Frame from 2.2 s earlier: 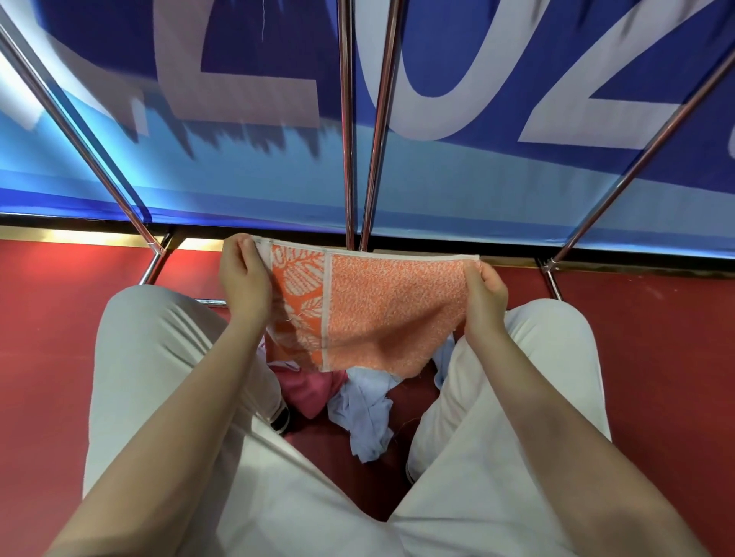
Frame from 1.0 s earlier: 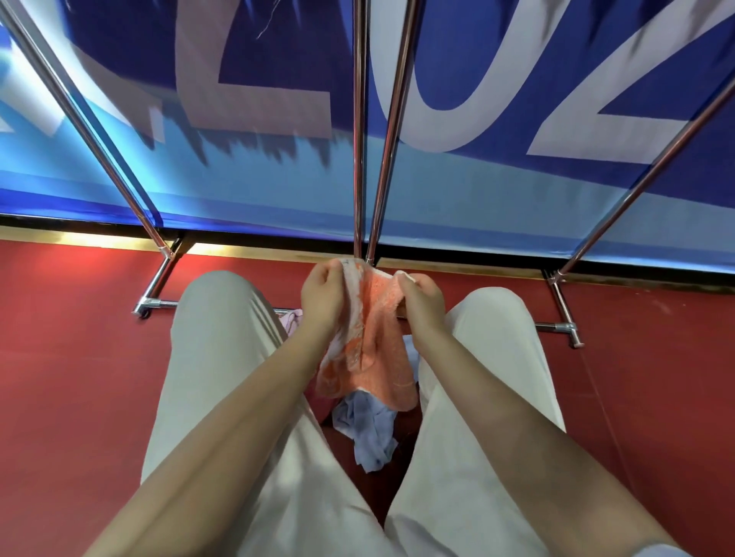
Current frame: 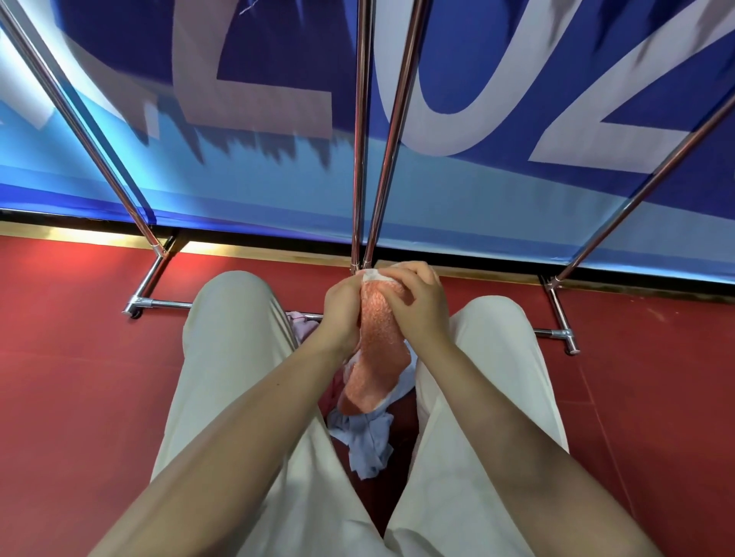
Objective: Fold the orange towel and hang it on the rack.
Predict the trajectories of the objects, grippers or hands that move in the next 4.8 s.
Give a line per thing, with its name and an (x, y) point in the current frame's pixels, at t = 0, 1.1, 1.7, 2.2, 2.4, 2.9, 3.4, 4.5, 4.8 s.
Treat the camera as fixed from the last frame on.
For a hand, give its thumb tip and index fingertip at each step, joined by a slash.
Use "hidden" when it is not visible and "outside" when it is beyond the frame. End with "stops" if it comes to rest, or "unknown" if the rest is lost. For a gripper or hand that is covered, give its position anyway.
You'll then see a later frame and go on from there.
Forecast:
orange patterned towel: (377, 341) (358, 334) (353, 333) (375, 335) (371, 342) (366, 301) (375, 343) (376, 322) (379, 322)
left hand: (374, 281)/(382, 281) (341, 271)/(347, 274) (339, 283)/(349, 287) (323, 265)/(334, 268) (324, 260)/(338, 260) (322, 250)/(336, 260) (335, 277)/(348, 281) (347, 268)/(363, 258) (356, 255)/(376, 257)
right hand: (382, 283)/(379, 272) (388, 307)/(397, 315) (387, 316)/(400, 315) (417, 278)/(414, 278) (425, 273)/(415, 284) (402, 273)/(404, 278) (400, 285)/(400, 294) (375, 278)/(368, 267) (371, 271)/(392, 254)

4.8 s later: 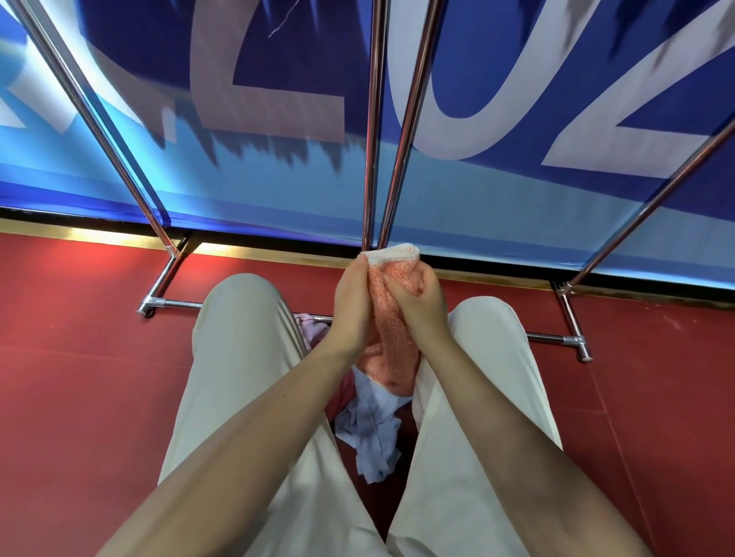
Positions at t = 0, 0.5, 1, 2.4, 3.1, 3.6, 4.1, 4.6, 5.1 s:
orange patterned towel: (389, 325) (372, 315) (345, 301) (380, 229) outside outside outside outside outside
left hand: (367, 259)/(387, 260) (344, 249)/(357, 246) (311, 239)/(321, 231) (326, 146)/(340, 144) outside outside outside outside outside
right hand: (382, 274)/(403, 257) (360, 326)/(365, 309) (369, 365)/(378, 369) (388, 268)/(394, 252) outside outside outside outside outside

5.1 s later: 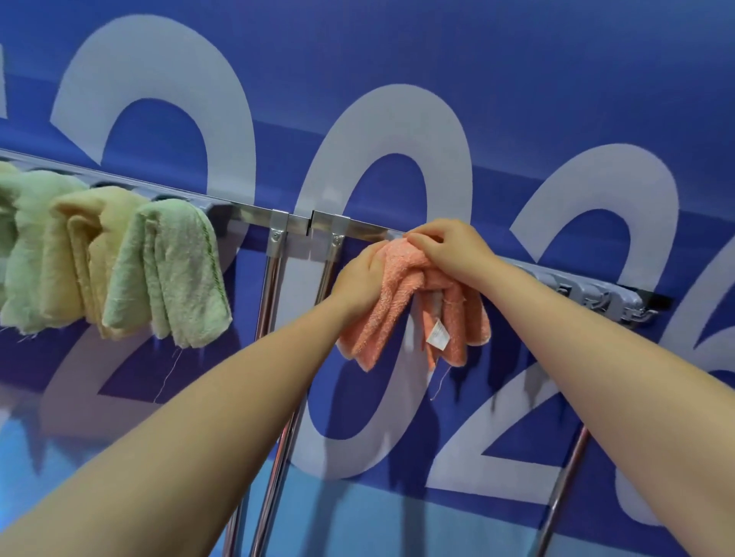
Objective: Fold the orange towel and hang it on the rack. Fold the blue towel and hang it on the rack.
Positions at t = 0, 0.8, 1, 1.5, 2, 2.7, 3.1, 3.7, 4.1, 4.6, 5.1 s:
orange patterned towel: (411, 293) (405, 294) (389, 294) (389, 372) stops
left hand: (386, 247)/(392, 242) (362, 259)/(369, 276) (322, 278)/(336, 275) (180, 538)/outside outside outside outside outside outside outside outside
right hand: (410, 232)/(403, 238) (450, 265)/(438, 255) (416, 298)/(404, 285) outside outside outside outside outside outside outside outside

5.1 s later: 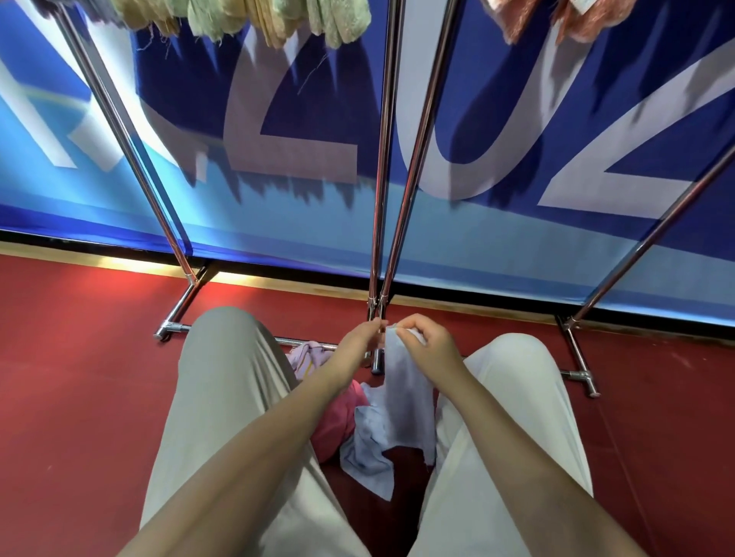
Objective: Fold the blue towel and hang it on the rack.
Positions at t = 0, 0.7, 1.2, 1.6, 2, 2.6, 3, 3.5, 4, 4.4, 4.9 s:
light blue towel: (396, 408) (382, 398) (357, 387) (376, 396) (403, 391) (404, 397) (377, 369) (356, 362) (381, 390) (412, 400) (385, 368)
left hand: (379, 320)/(394, 330) (360, 318)/(372, 321) (309, 291)/(319, 290) (297, 301)/(303, 302) (355, 321)/(367, 317) (396, 337)/(401, 343) (333, 294)/(338, 310) (283, 294)/(286, 307) (347, 333)/(353, 326) (403, 341)/(419, 341) (378, 320)/(381, 326)
right hand: (400, 330)/(395, 331) (399, 355)/(409, 371) (384, 398)/(398, 417) (407, 366)/(411, 382) (410, 337)/(405, 343) (415, 335)/(412, 339) (399, 346)/(405, 365) (408, 365)/(411, 381) (408, 336)/(401, 339) (419, 328)/(413, 331) (414, 346)/(408, 351)

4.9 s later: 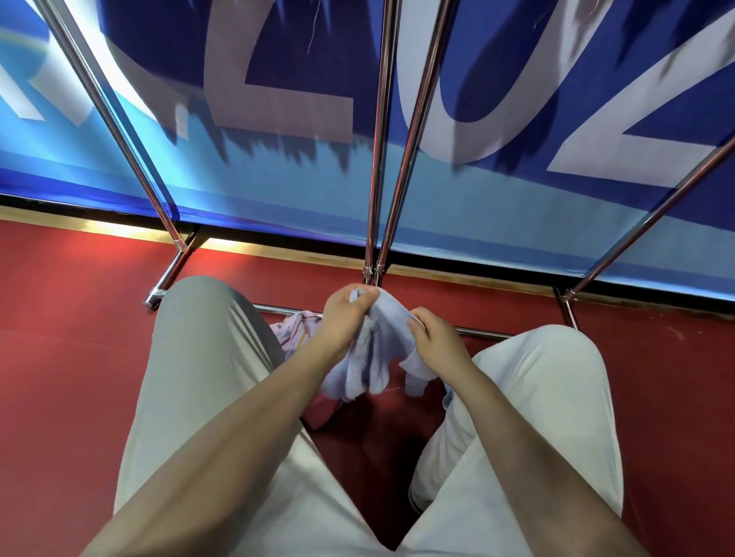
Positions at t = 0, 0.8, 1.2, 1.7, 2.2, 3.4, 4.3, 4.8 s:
light blue towel: (379, 342) (382, 363) (371, 365) (369, 359) (379, 345) (377, 354) (324, 320) (343, 325)
left hand: (373, 292)/(376, 298) (297, 271)/(312, 288) (316, 285)/(324, 291) (364, 289)/(368, 299) (374, 289)/(383, 299) (373, 291)/(383, 294) (256, 249)/(268, 246) (276, 254)/(287, 250)
right hand: (410, 320)/(404, 325) (446, 298)/(433, 312) (448, 307)/(432, 303) (405, 310)/(396, 299) (411, 302)/(406, 305) (392, 304)/(389, 297) (397, 341)/(405, 332) (419, 338)/(424, 343)

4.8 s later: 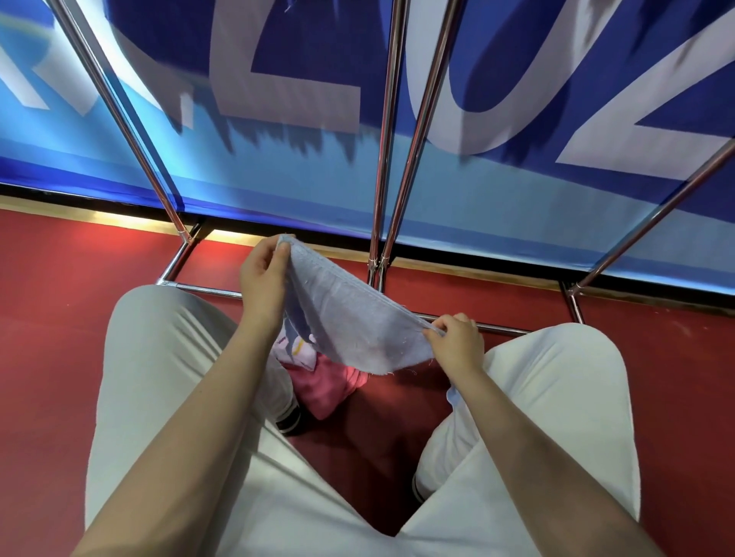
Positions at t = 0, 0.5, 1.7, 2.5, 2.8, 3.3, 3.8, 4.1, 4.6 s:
light blue towel: (350, 316) (353, 312) (385, 324) (396, 331) (397, 330) (401, 344) (385, 333) (383, 326) (372, 338)
left hand: (284, 244)/(295, 240) (248, 257)/(251, 254) (360, 284)/(371, 285) (384, 286)/(400, 278) (388, 284)/(405, 281) (401, 273)/(418, 289) (378, 274)/(390, 276) (369, 271)/(378, 278) (353, 271)/(364, 274)
right hand: (425, 330)/(430, 335) (451, 294)/(451, 296) (409, 295)/(406, 300) (402, 282)/(391, 275) (404, 278)/(404, 273) (418, 288)/(416, 289) (402, 303)/(404, 299) (405, 315)/(409, 315) (398, 317)/(408, 307)

